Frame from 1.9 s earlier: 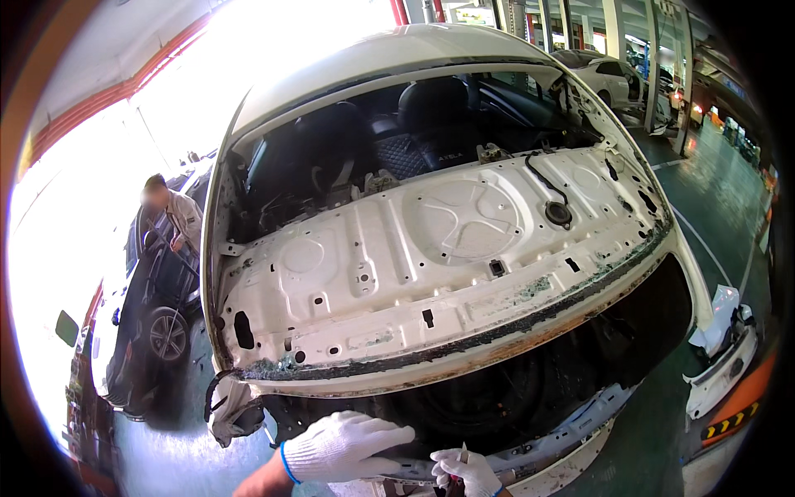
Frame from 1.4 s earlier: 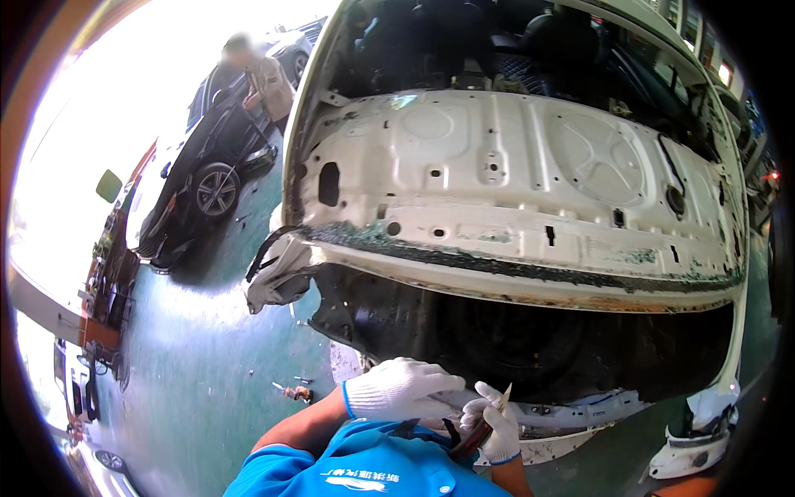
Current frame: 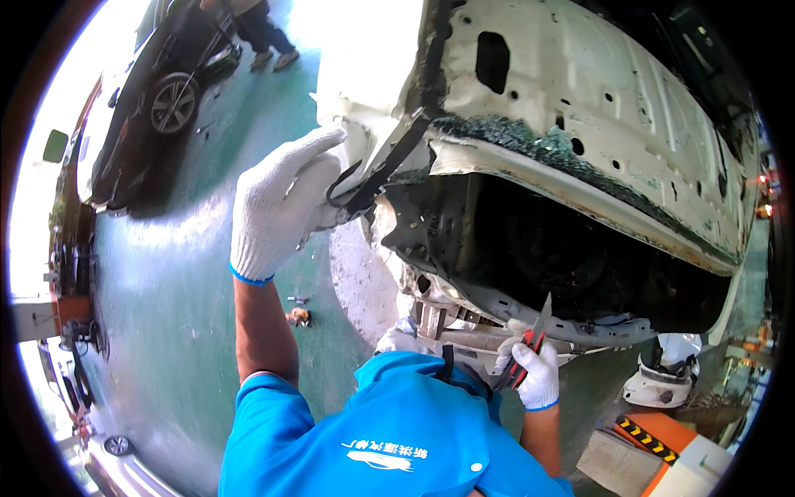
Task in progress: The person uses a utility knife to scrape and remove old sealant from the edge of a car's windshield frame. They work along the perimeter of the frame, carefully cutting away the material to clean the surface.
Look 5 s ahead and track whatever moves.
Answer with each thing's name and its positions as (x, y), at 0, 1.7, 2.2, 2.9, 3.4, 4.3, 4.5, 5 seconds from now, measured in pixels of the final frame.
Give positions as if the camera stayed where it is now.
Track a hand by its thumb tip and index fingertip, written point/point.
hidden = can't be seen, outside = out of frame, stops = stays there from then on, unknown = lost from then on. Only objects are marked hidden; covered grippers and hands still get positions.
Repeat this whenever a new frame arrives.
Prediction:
red utility knife: (529, 343) (443, 304) (459, 315) (474, 322) (500, 253) (616, 126) (592, 203) (518, 264)
long black sealant strip: (385, 171) (497, 79) (477, 95) (471, 144) (474, 136) (556, 45) (543, 81) (543, 81)
left hand: (328, 171)/(335, 136) (473, 70)/(474, 52) (412, 109)/(455, 99) (440, 108)/(487, 104) (428, 108)/(450, 108) (436, 120)/(460, 116) (432, 112)/(461, 114) (422, 135)/(465, 118)
right hand: (521, 345)/(513, 325) (414, 300)/(437, 279) (434, 307)/(454, 287) (452, 313)/(467, 294) (463, 234)/(481, 231) (602, 136)/(619, 130) (562, 192)/(587, 197) (489, 256)/(512, 254)

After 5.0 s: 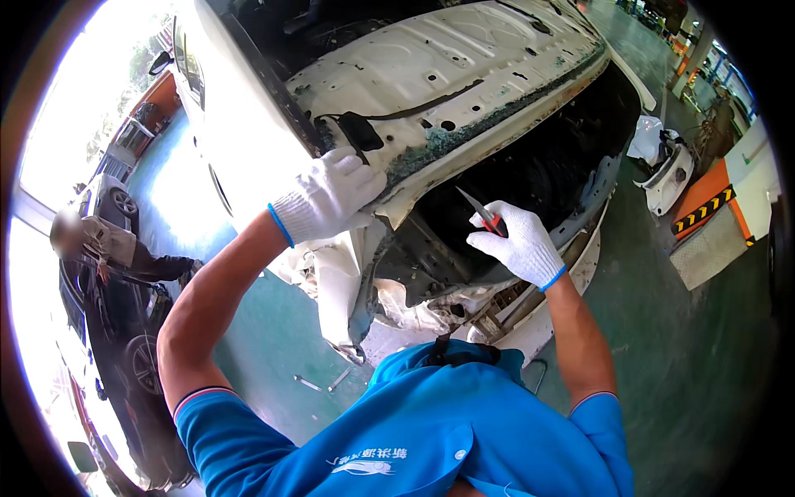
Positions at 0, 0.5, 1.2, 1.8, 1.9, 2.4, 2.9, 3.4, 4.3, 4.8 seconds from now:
red utility knife: (492, 222) (488, 237) (479, 229) (453, 222) (452, 222) (437, 225) (432, 218) (442, 214) (439, 215) (432, 214)
left hand: (365, 216)/(379, 181) (364, 204)/(372, 180) (363, 209)/(367, 181) (383, 193)/(372, 177) (389, 188)/(374, 176) (401, 182)/(385, 173) (405, 178)/(399, 162) (400, 186)/(394, 167) (397, 176)/(385, 171) (388, 177)/(383, 175)
right hand: (472, 237)/(483, 222) (470, 255)/(478, 239) (461, 246)/(467, 229) (442, 233)/(444, 211) (441, 237)/(443, 213) (422, 239)/(432, 211) (412, 230)/(434, 214) (424, 225)/(450, 213) (427, 232)/(447, 210) (421, 226)/(445, 215)

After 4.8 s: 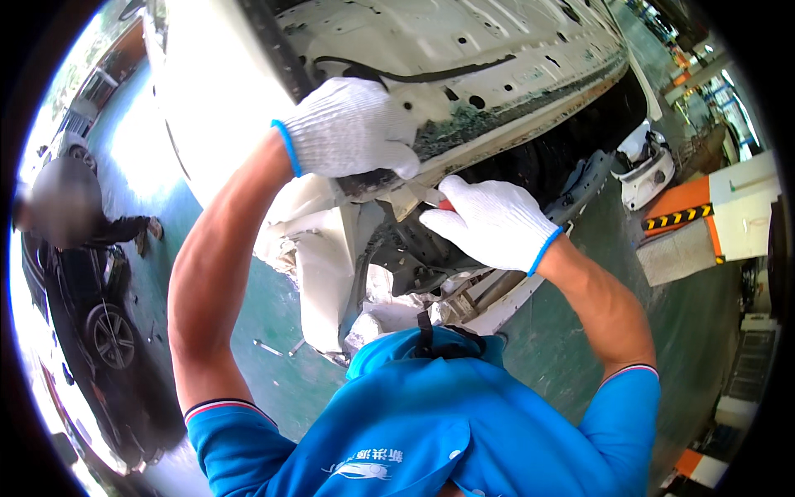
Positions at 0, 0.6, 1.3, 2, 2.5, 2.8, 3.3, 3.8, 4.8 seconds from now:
red utility knife: (443, 204) (471, 181) (464, 210) (440, 198) (454, 188) (476, 181) (463, 194) (461, 189) (473, 180)
left hand: (399, 155)/(392, 151) (395, 163)/(387, 154) (374, 172)/(386, 157) (397, 159)/(380, 146) (391, 162)/(390, 145) (398, 152)/(390, 141) (407, 149)/(397, 130) (408, 151)/(394, 140) (382, 174)/(390, 153)
right hand: (431, 218)/(457, 206) (463, 194)/(486, 187) (463, 234)/(463, 190) (431, 211)/(453, 195) (445, 198)/(471, 192) (464, 192)/(489, 184) (446, 210)/(470, 187) (443, 198)/(473, 189) (465, 198)/(484, 179)

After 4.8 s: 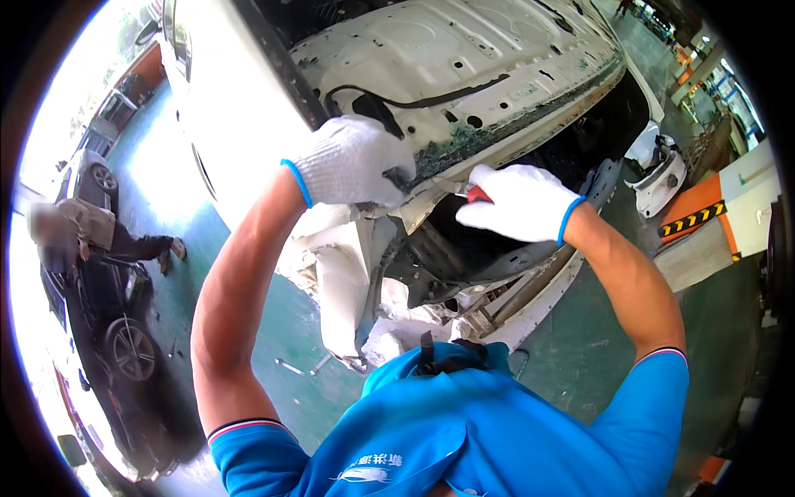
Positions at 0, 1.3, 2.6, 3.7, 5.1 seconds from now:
red utility knife: (475, 194) (459, 210) (478, 211) (473, 185) (480, 216)
left hand: (392, 193)/(398, 173) (411, 170)/(406, 162) (414, 160)/(403, 150) (404, 170)/(399, 159) (391, 186)/(406, 167)
right hand: (468, 211)/(486, 193) (447, 223)/(460, 195) (467, 224)/(491, 206) (463, 194)/(487, 185) (481, 238)/(484, 207)

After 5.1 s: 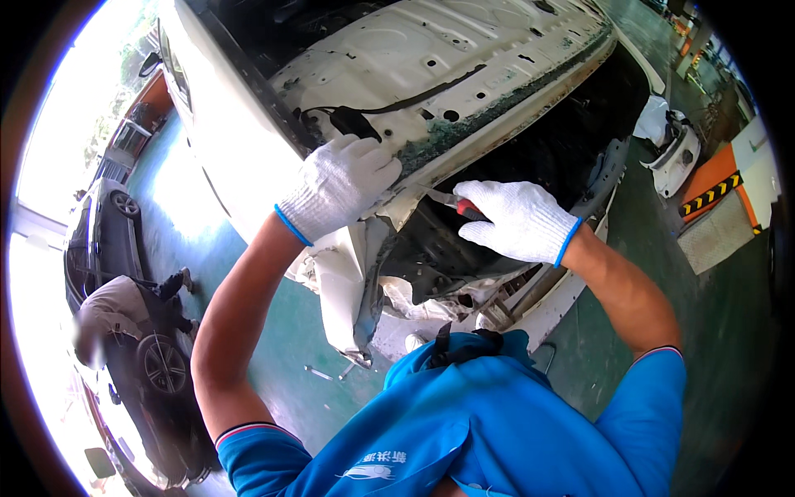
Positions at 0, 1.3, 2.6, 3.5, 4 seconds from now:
red utility knife: (466, 207) (445, 179) (445, 194) (452, 176) (491, 157)
left hand: (376, 188)/(387, 169) (381, 170)/(382, 161) (383, 162)/(382, 155) (381, 171)/(382, 160) (380, 170)/(382, 161)
right hand: (468, 229)/(470, 198) (438, 188)/(463, 177) (436, 210)/(461, 193) (444, 185)/(474, 175) (481, 168)/(513, 162)

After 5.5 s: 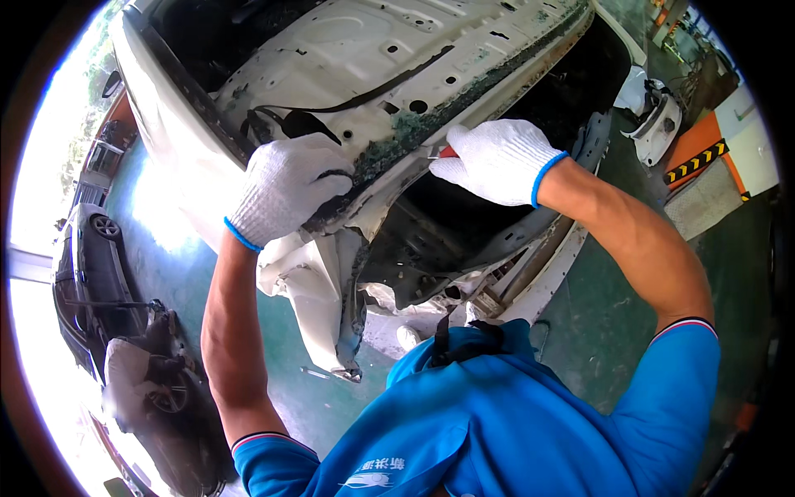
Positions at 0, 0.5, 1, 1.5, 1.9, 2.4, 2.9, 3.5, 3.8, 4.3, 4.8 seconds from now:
red utility knife: (446, 153) (533, 145) (424, 193) (424, 193) (411, 186) (438, 193) (405, 202) (433, 204) (396, 205) (442, 164) (443, 159)
short black sealant strip: hidden hidden hidden hidden hidden hidden hidden (348, 188) (348, 186) (349, 148) (349, 132)
left hand: (336, 186)/(341, 177) (337, 183)/(340, 172) (343, 174)/(345, 163) (346, 170)/(346, 160) (336, 178)/(338, 168) (342, 178)/(342, 168) (340, 177)/(341, 169) (340, 178)/(342, 167) (340, 175)/(342, 165) (332, 143)/(336, 133) (319, 127)/(320, 115)
right hand: (443, 163)/(470, 154) (523, 156)/(548, 146) (427, 211)/(443, 184) (418, 212)/(438, 190) (409, 198)/(436, 183) (435, 210)/(461, 192) (404, 218)/(429, 202) (426, 215)/(453, 199) (393, 219)/(419, 202) (436, 179)/(463, 168) (442, 172)/(461, 161)

